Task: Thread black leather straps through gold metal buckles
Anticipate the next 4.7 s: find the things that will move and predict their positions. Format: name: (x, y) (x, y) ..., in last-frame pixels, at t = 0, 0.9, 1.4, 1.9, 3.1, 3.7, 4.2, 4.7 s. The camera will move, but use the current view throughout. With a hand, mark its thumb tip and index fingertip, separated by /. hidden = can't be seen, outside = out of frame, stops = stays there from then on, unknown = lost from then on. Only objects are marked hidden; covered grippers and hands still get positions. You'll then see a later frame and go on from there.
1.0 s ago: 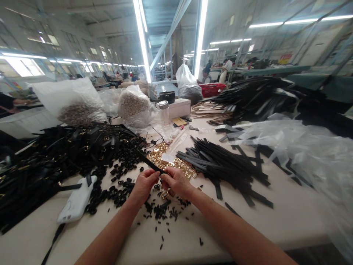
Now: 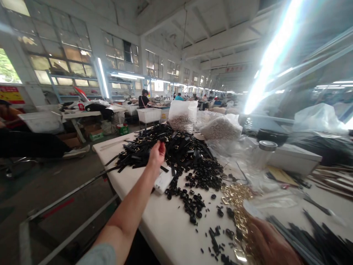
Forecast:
black leather strap with gold buckle: (163, 169) (161, 167) (132, 133) hidden hidden hidden hidden hidden
black leather strap: hidden hidden hidden hidden (243, 228) (248, 237) (250, 238) (247, 230)
left hand: (159, 141)/(159, 143) (161, 170)/(166, 169) (136, 130)/(138, 132) (149, 145)/(143, 141) (234, 213)/(229, 209) (237, 221)/(234, 212) (238, 232)/(244, 236) (237, 223)/(231, 226)

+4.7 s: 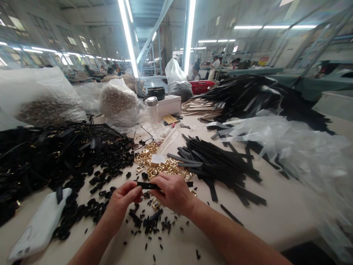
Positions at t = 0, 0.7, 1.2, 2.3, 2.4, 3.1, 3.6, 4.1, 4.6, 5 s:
black leather strap: (151, 186) (153, 187) (156, 181) (151, 190) (151, 191) (153, 189) (156, 190) (155, 185) (157, 172) (159, 175)
left hand: (143, 188)/(142, 194) (135, 185)/(137, 187) (145, 195)/(146, 197) (146, 189)/(144, 186) (147, 191)/(146, 188) (149, 193)/(148, 190) (151, 192)/(147, 190) (146, 187)/(144, 189) (160, 208)/(163, 205) (150, 187)/(151, 184)
right hand: (151, 191)/(152, 187) (155, 186)/(160, 190) (158, 182)/(163, 185) (151, 191)/(157, 193) (151, 192)/(158, 194) (152, 192)/(158, 192) (149, 195)/(153, 188) (156, 187)/(159, 185) (163, 174)/(163, 173) (160, 177)/(158, 175)

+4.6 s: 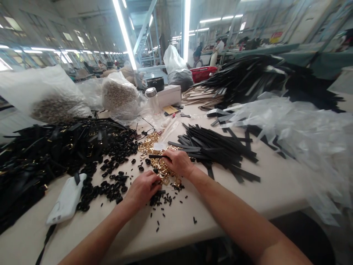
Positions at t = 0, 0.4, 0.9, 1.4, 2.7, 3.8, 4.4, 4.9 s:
black leather strap: (158, 157) (160, 158) (153, 166) (156, 164) (159, 173) (157, 166) (158, 169) (157, 169)
gold metal buckle: hidden (150, 166) (142, 163) (148, 162) (154, 171) (152, 166) stops
left hand: (161, 185)/(164, 183) (151, 168)/(152, 166) (142, 162)/(142, 159) (148, 165)/(148, 158) (153, 173)/(150, 169) (150, 167)/(149, 167) (153, 167)/(152, 171) (152, 167)/(151, 168)
right hand: (163, 158)/(163, 158) (161, 160)/(158, 159) (158, 168)/(154, 167) (158, 166)/(154, 167) (155, 174)/(162, 179) (159, 170)/(157, 170) (158, 172)/(160, 174) (158, 172)/(161, 174)

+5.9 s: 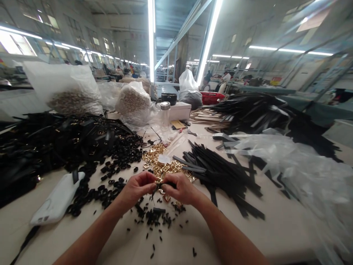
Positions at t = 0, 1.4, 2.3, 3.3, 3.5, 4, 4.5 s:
black leather strap: (166, 185) (164, 153) (156, 162) (152, 171) (151, 172) (152, 167) (152, 166)
gold metal buckle: (158, 183) (164, 177) (163, 183) hidden hidden hidden hidden
small black keeper loop: hidden hidden (144, 174) (157, 180) (156, 183) hidden hidden
left hand: (158, 185)/(157, 182) (155, 176)/(154, 174) (144, 173)/(146, 172) (154, 180)/(153, 178) (156, 182)/(155, 181) (157, 186)/(156, 182) (156, 182)/(156, 180)
right hand: (164, 187)/(165, 190) (164, 173)/(163, 174) (161, 177)/(163, 180) (160, 186)/(161, 188) (160, 188)/(161, 189) (157, 188)/(157, 188) (160, 180)/(159, 181)

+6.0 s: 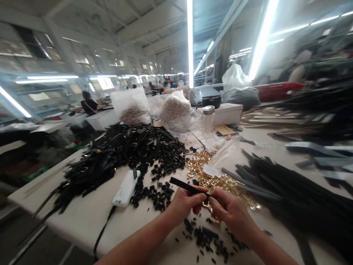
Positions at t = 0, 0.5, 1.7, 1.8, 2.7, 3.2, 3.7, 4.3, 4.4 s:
black leather strap: hidden hidden (235, 177) (234, 175) (209, 186) (209, 172) (215, 189) (216, 200) (217, 201)
right hand: (210, 198)/(209, 204) (209, 202)/(210, 208) (250, 176)/(248, 179) (246, 180)/(245, 180) (224, 190)/(225, 197) (223, 193)/(221, 194) (223, 186)/(228, 204) (212, 200)/(212, 197) (212, 201)/(215, 200)

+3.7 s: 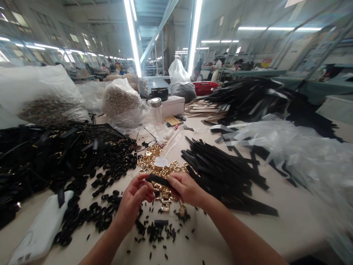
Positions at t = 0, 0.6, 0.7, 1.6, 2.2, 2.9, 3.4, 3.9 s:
black leather strap: (161, 181) (163, 190) (164, 190) (170, 172) (158, 190) (160, 184) (158, 185) (157, 192)
left hand: (151, 186)/(150, 179) (152, 186)/(147, 184) (152, 187)/(148, 183) (141, 194)/(147, 205) (155, 189)/(155, 192) (158, 193)/(155, 194) (154, 187)/(150, 191) (155, 195)/(153, 191)
right hand: (167, 176)/(172, 190) (159, 192)/(160, 189) (160, 193)/(162, 191) (172, 179)/(175, 179) (159, 193)/(162, 192) (163, 186)/(170, 189) (161, 187)/(169, 191) (159, 194)/(168, 197)

